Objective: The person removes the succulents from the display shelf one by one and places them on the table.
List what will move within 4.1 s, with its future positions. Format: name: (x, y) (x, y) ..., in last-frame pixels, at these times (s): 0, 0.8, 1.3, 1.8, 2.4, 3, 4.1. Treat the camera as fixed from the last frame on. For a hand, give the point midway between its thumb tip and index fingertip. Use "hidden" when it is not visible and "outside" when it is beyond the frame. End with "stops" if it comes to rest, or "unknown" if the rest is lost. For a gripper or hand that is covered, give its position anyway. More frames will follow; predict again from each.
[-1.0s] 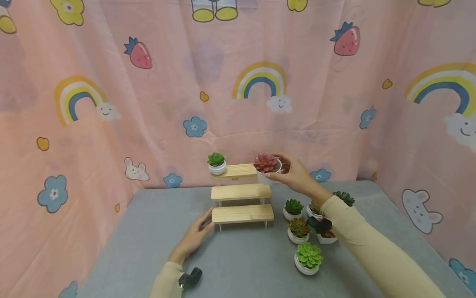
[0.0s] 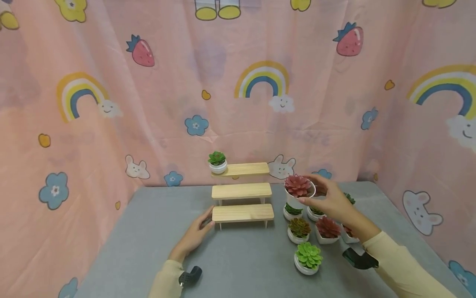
red succulent in round white pot: (299, 190) (323, 212) (339, 226) (347, 244) (341, 252) (341, 257) (340, 258)
right hand: (305, 185) (329, 206) (346, 222) (353, 237) (348, 247) (347, 251) (357, 244)

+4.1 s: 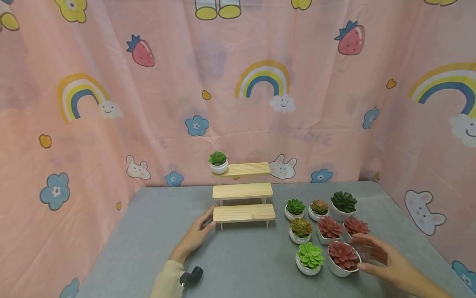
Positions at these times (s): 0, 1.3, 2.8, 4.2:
right hand: (359, 244) (301, 187) (250, 160) (226, 160)

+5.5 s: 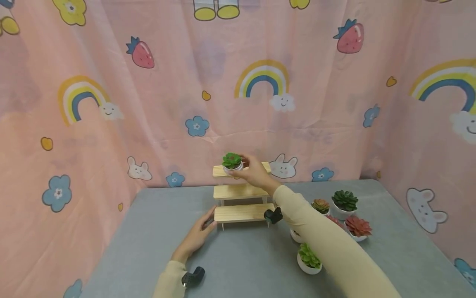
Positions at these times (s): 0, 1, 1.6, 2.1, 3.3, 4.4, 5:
green succulent in ribbed white pot: (233, 164) (251, 171) (268, 179) (284, 184) (333, 208) (364, 224) (379, 232)
right hand: (238, 164) (255, 171) (273, 178) (289, 182) (337, 203) (367, 222) (382, 229)

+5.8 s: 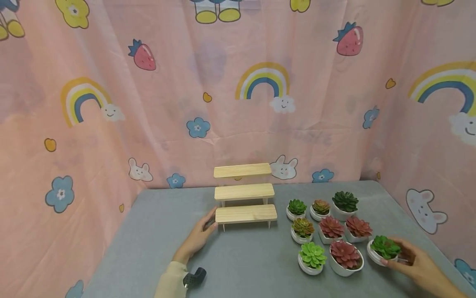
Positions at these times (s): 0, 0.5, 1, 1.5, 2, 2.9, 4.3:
right hand: (387, 244) (383, 250) (382, 251) (383, 252) (383, 253) (389, 233) (335, 198)

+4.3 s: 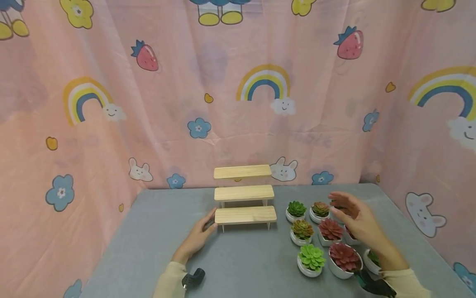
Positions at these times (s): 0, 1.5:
right hand: (335, 200) (289, 187)

